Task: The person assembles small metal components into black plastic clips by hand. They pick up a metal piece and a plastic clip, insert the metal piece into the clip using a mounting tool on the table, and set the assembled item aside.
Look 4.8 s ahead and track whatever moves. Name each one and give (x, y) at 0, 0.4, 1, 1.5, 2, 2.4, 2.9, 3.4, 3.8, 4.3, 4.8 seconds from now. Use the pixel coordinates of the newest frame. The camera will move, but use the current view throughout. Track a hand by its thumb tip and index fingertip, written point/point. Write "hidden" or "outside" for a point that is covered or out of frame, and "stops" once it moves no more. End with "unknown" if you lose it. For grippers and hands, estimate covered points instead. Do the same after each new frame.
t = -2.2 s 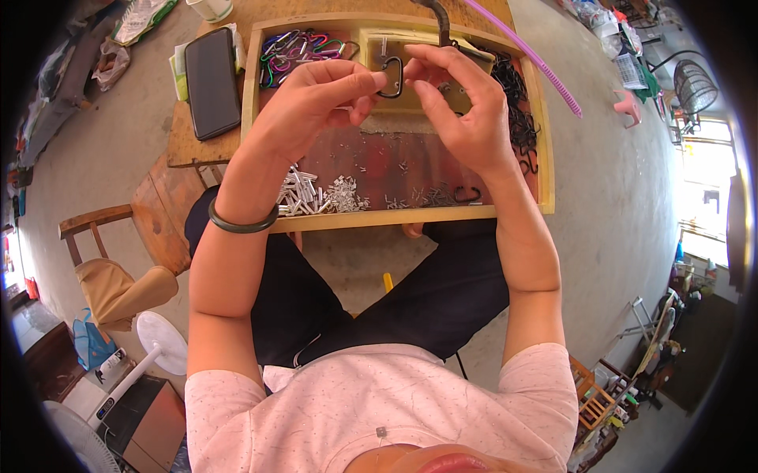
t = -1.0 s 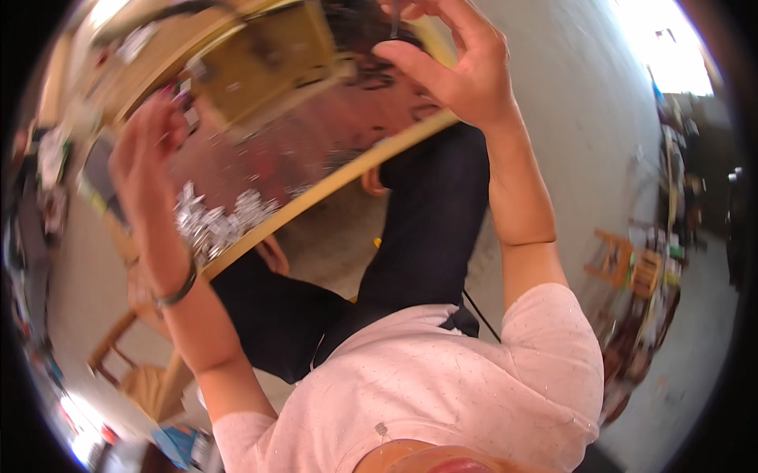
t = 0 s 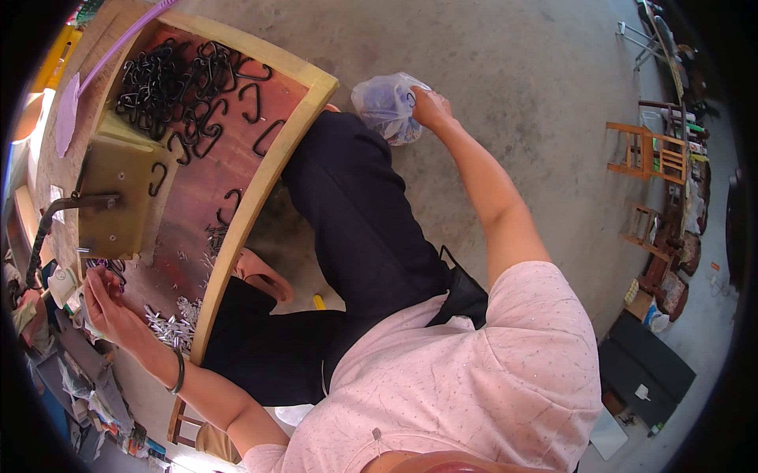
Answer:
black carabiner clip: (250, 103) (250, 103) (250, 103) (261, 97) (272, 91) (158, 155) (103, 230) (91, 231) (85, 215) stops
small silver metal gate: hidden hidden hidden hidden hidden hidden (109, 249) (92, 242) (87, 220) stops
left hand: (88, 275)/(98, 268) (90, 274)/(100, 266) (96, 284)/(104, 274) (98, 282)/(108, 275) (101, 276)/(110, 267) (113, 259)/(118, 249) (103, 259)/(112, 245) (90, 252)/(100, 240) (94, 220)/(99, 230) (93, 220)/(99, 226) (94, 225)/(104, 235)
right hand: (416, 103)/(412, 93) (423, 100)/(419, 91) (327, 44)/(314, 36) (226, 108)/(229, 101) (279, 87)/(278, 88) (160, 169)/(152, 163) (98, 233)/(91, 225) (103, 239)/(65, 244) (94, 222)/(61, 227) stops

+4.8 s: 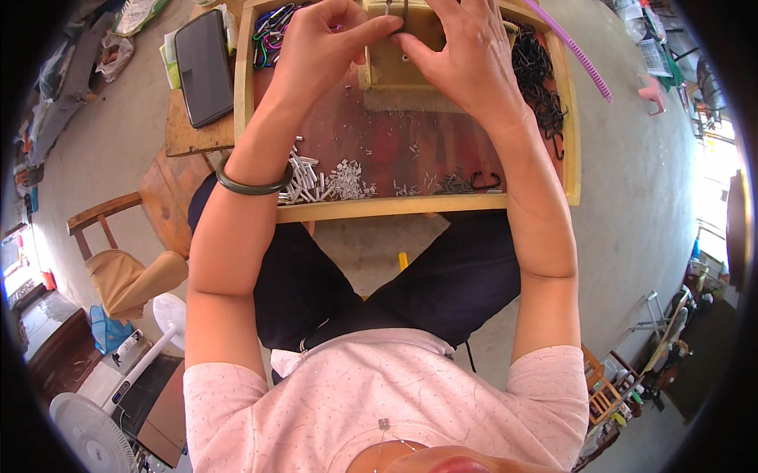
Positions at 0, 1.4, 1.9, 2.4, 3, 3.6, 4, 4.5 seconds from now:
black carabiner clip: (402, 14) (396, 26) (398, 29) (395, 28) (397, 25) (399, 27) (397, 26) (397, 18)
left hand: (392, 22)/(367, 33) (379, 30)/outside (378, 27)/outside (374, 26)/outside (378, 29)/outside stops
right hand: (410, 32)/outside (404, 6)/outside (406, 7)/outside (406, 6)/outside (413, 56)/(406, 21) (392, 149)/(386, 147) (378, 158)/(378, 153) (418, 30)/(415, 19)

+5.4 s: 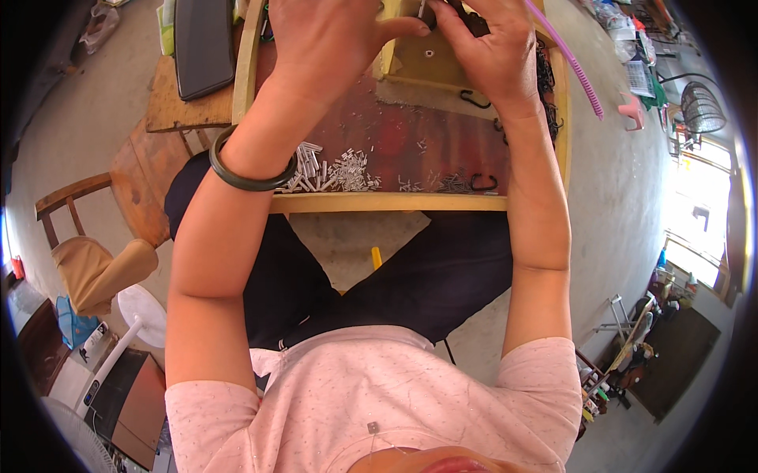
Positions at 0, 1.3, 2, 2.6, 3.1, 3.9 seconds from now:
small silver metal gate: (422, 9) (421, 11) (419, 11) (436, 18) hidden hidden
left hand: (412, 21)/outside (411, 22)/outside (408, 22)/outside (412, 28)/(400, 4) outside (392, 28)/(378, 19)
right hand: (438, 2)/outside outside outside (463, 18)/(456, 6) (366, 140)/(372, 135) (409, 82)/(390, 64)

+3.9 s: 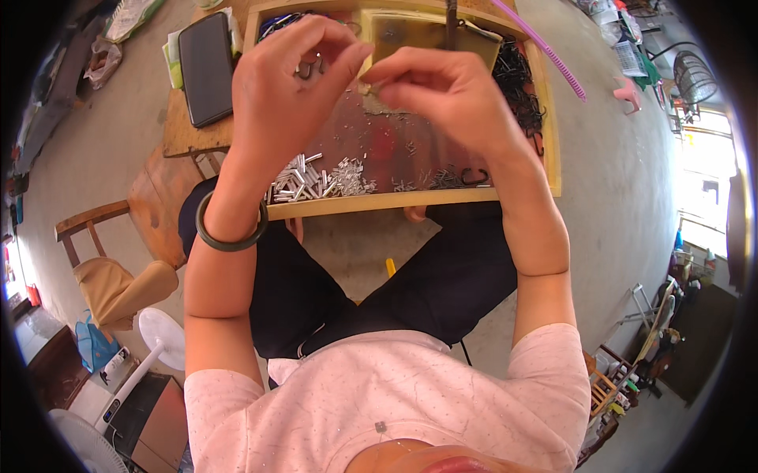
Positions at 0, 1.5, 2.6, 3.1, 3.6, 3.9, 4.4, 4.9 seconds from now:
small silver metal gate: (365, 86) (418, 84) (425, 76) (391, 64) (397, 65) (393, 64) (414, 66) (413, 65)
left hand: (359, 48)/(347, 42) (412, 87)/(411, 77) (418, 85)/(423, 77) (386, 68)/(388, 66) (391, 67)/(391, 71) (388, 65)/(390, 67) (405, 70)/(407, 67) (405, 70)/(409, 65)
right hand: (381, 91)/(364, 79) (446, 145)/(448, 127) (435, 79)/(430, 65) (429, 125)/(424, 117) (411, 159)/(410, 150) (407, 138)/(405, 134) (427, 60)/(414, 55) (424, 59)/(414, 52)

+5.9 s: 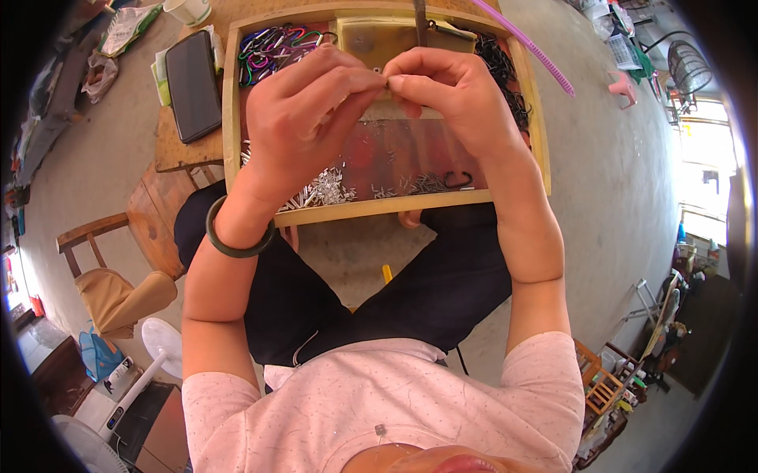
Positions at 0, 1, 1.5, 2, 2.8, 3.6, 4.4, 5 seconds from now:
black carabiner clip: (430, 103) (430, 103) (430, 103) (430, 103) (400, 75) (369, 21) (366, 29) (367, 34)
small silver metal gate: (386, 83) (370, 74) (322, 35) (316, 34) (385, 82) (339, 18) (359, 26) (360, 33)
left hand: (374, 88)/(374, 79) (364, 83)/(365, 73) (317, 34)/(309, 22) (301, 33)/(305, 27) (375, 78)/(382, 82) (345, 23)/(341, 35) (360, 39)/(342, 45) (364, 45)/(335, 69)
right hand: (393, 78)/(384, 80) (390, 73)/(377, 57) (375, 11)/(365, 11) (397, 25)/(380, 11) (410, 87)/(397, 85) (374, 42)/outside (373, 44)/(368, 2) (387, 10)/outside

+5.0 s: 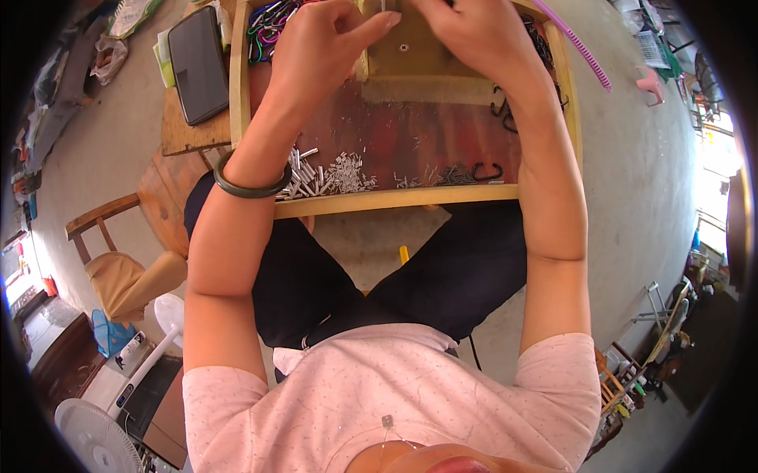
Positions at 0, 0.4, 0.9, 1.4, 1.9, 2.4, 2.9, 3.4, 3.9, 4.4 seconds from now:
left hand: (387, 20)/(355, 44) (369, 27)/outside (365, 21)/outside (370, 20)/outside (371, 20)/outside (373, 15)/outside (372, 17)/outside (372, 17)/outside (382, 14)/outside (376, 17)/outside
right hand: outside outside outside outside (410, 80)/(407, 59) (381, 162)/(376, 151) (395, 45)/(385, 32) outside outside outside

